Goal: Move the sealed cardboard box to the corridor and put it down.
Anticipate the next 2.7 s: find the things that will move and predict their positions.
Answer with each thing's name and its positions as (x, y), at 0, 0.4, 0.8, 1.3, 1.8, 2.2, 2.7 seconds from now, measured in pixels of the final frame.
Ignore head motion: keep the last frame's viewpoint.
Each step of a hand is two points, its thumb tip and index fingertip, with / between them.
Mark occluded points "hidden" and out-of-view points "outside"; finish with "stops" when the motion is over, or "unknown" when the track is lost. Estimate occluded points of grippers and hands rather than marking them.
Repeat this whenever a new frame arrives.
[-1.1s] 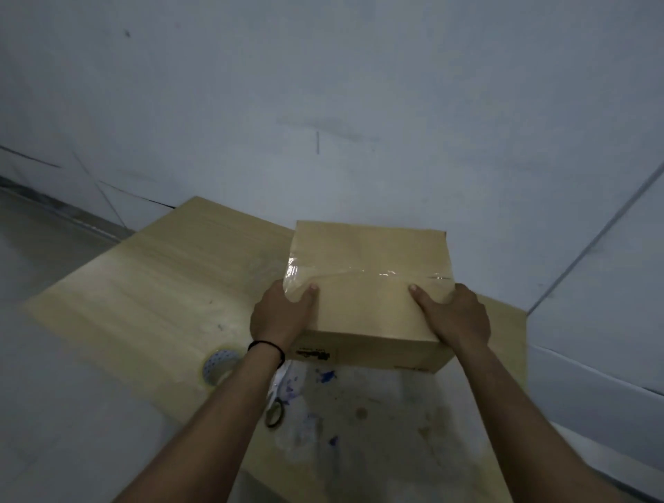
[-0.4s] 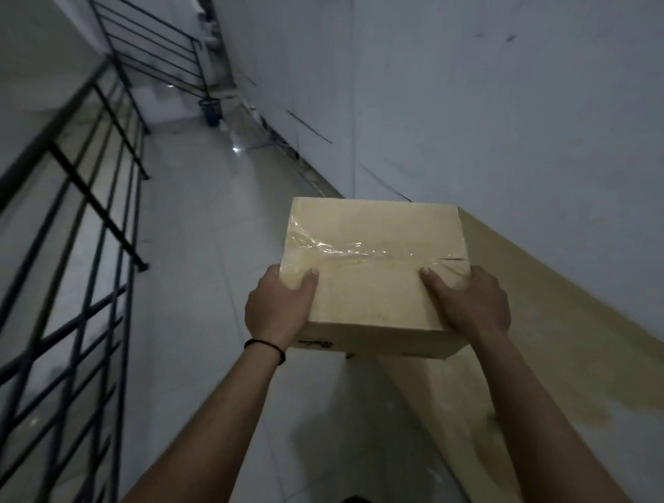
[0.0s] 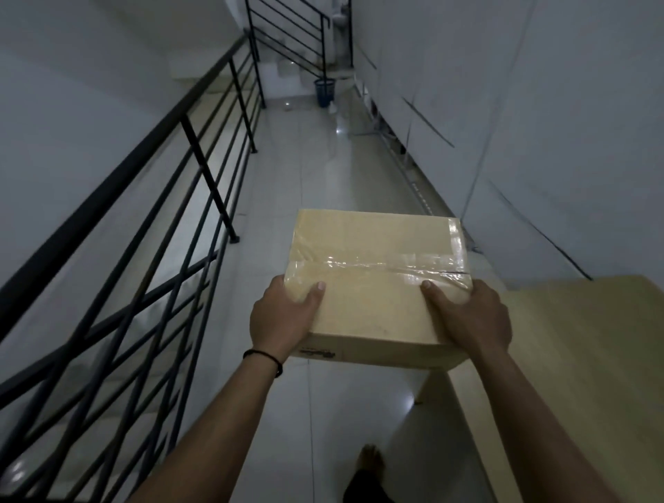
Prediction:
sealed cardboard box: (378, 282) (366, 202) (364, 167) (373, 129) (392, 116) (406, 134) (417, 185)
left hand: (326, 277)/(305, 278) (336, 203)/(314, 202) (340, 162)/(323, 163) (355, 124)/(344, 125) (377, 110)/(368, 112) (390, 130)/(388, 128) (404, 178)/(407, 174)
right hand: (427, 275)/(452, 278) (399, 193)/(417, 201) (388, 159)/(405, 167) (391, 127)/(404, 138) (407, 120)/(417, 127) (411, 137)/(424, 148) (413, 191)/(425, 199)

